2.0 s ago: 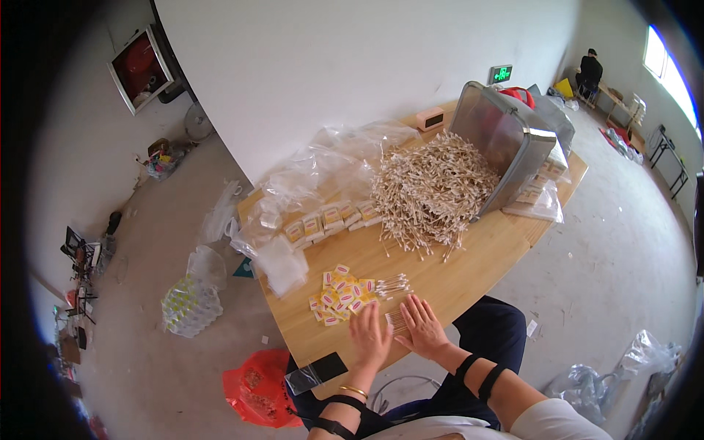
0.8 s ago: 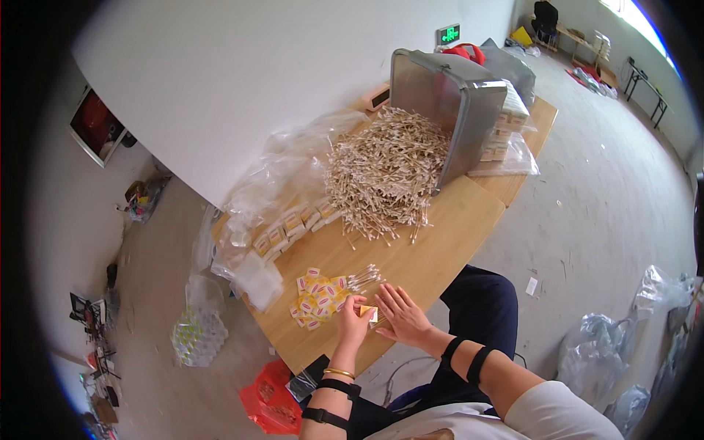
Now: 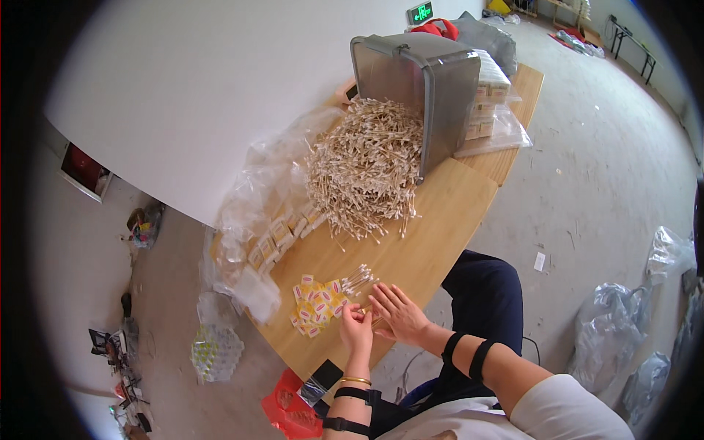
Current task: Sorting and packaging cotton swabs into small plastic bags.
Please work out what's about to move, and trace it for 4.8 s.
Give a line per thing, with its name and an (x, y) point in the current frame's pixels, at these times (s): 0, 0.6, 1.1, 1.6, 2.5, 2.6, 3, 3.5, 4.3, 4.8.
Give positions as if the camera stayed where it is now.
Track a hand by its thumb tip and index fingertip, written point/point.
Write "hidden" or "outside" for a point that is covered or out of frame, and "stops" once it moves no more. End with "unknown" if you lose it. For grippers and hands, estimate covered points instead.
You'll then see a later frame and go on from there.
small clear plastic bag: (312, 390) (315, 387) (309, 395) (306, 393) (325, 382) (326, 380) (314, 387) stops
yellow and pink paper label: (365, 313) (368, 315) hidden hidden (325, 381) (326, 380) (315, 387) stops
bunch of cotton swabs: (376, 319) (371, 314) (331, 372) (329, 376) (325, 382) (327, 379) (315, 386) (312, 391) stops
left hand: (371, 312)/(358, 307) (317, 387)/(313, 390) (332, 378)/(328, 380) (332, 377)/(330, 381) (309, 377)/(321, 382) (305, 379)/(317, 382) (317, 378)/(306, 374) (379, 347)/(357, 329) (382, 294)/(351, 275) (392, 276)/(378, 265)
right hand: (375, 332)/(371, 296) (379, 330)/(371, 296) (346, 374)/(329, 353) (338, 386)/(318, 366) (340, 390)/(325, 360) (335, 385)/(322, 359) (381, 315)/(372, 294) (359, 288)/(350, 264) (385, 280)/(380, 256) (359, 291)/(352, 277)

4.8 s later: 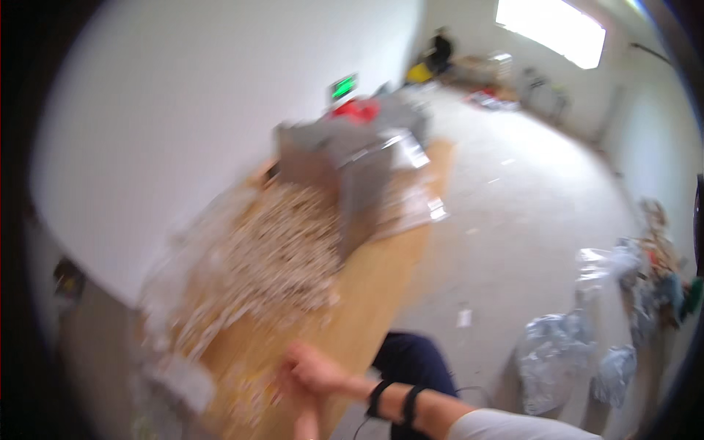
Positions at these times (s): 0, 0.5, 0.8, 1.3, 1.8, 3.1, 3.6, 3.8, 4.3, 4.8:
right hand: (296, 373)/(287, 359) (293, 374)/(285, 352) (303, 370)/(299, 345) (317, 366)/(307, 344) (328, 359)/(319, 339) (322, 362)/(315, 342) unknown

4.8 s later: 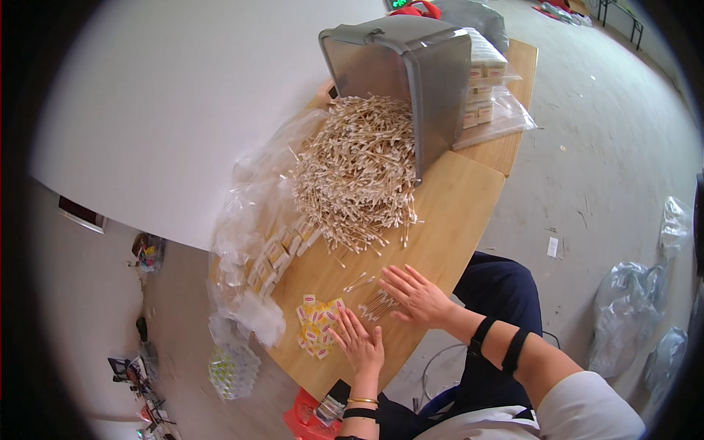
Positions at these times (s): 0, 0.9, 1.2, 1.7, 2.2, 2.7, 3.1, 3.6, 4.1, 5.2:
small clear plastic bag: (329, 409) (329, 409) (329, 409) (325, 406) (342, 397) (345, 393) (344, 395) (349, 384) hidden (324, 410)
yellow and pink paper label: (329, 409) (329, 409) (329, 409) (337, 402) (343, 396) (346, 392) (346, 393) (352, 380) hidden hidden
bunch of cotton swabs: (330, 408) (330, 408) (330, 408) (337, 402) (343, 396) (346, 392) hidden hidden hidden hidden
bunch of cotton swabs: (378, 305) (377, 308) (379, 305) (365, 347) (353, 384) (350, 388) (348, 392) (357, 375) hidden hidden
left hand: (379, 326)/(345, 310) (390, 317)/(355, 302) (384, 320)/(352, 309) (333, 388)/(331, 385) (322, 396)/(333, 399) (326, 387)/(343, 394) (323, 390)/(339, 397) (339, 381)/(341, 376) (306, 410)/(310, 404) (411, 327)/(380, 305)

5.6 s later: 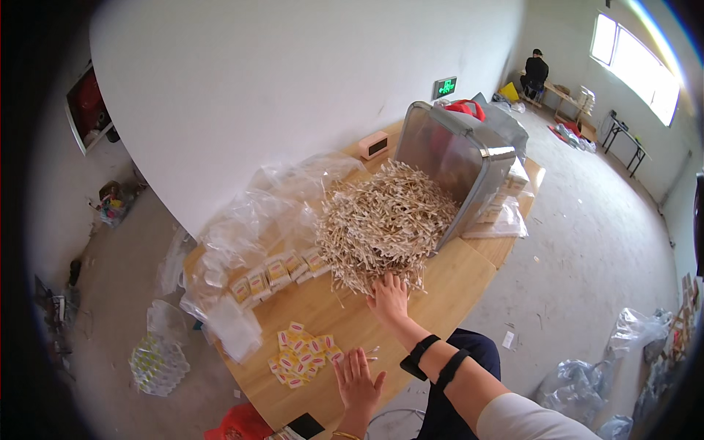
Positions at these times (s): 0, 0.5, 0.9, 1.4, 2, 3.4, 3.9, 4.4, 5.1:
loose handful of cotton swabs: (387, 282) (367, 323) (360, 335) (367, 343) (375, 337) (374, 348) (371, 349) (373, 350) (364, 352)
left hand: (384, 372)/(357, 350) (384, 388)/(363, 366) (382, 387)/(363, 364) unknown
right hand: (368, 297)/(375, 285) (379, 341)/(379, 330) (363, 334)/(345, 321) (361, 328)/(359, 321) (384, 333)/(368, 319) (393, 341)/(388, 324) (397, 333)/(393, 324) (399, 320)/(400, 316) (387, 334)/(383, 329)

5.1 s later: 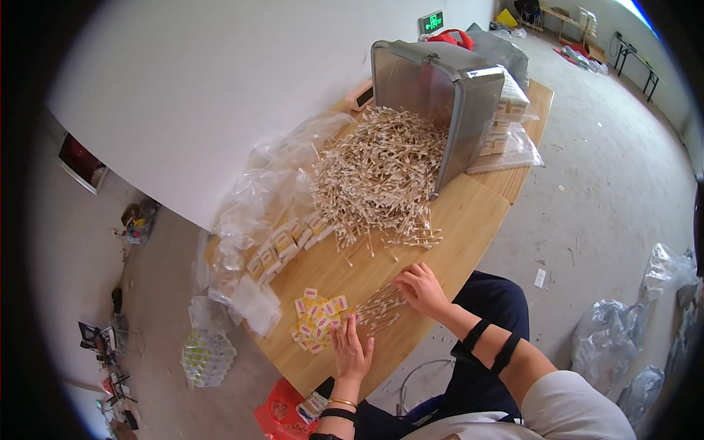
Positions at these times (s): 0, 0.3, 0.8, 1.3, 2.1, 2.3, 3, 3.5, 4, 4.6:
left hand: (373, 337)/(349, 316) (379, 338)/(357, 312) (391, 318)/(364, 294) (393, 314)/(365, 292) (395, 325)/(369, 299) (398, 321)/(370, 295) (400, 318)/(367, 290) (407, 347)/(384, 316) (398, 324)/(371, 296) unknown
right hand: (400, 288)/(396, 283) (403, 289)/(399, 282) (380, 293)/(374, 285) (395, 284)/(393, 276) (387, 292)/(383, 282) (405, 283)/(403, 273) (399, 286)/(400, 273) stops

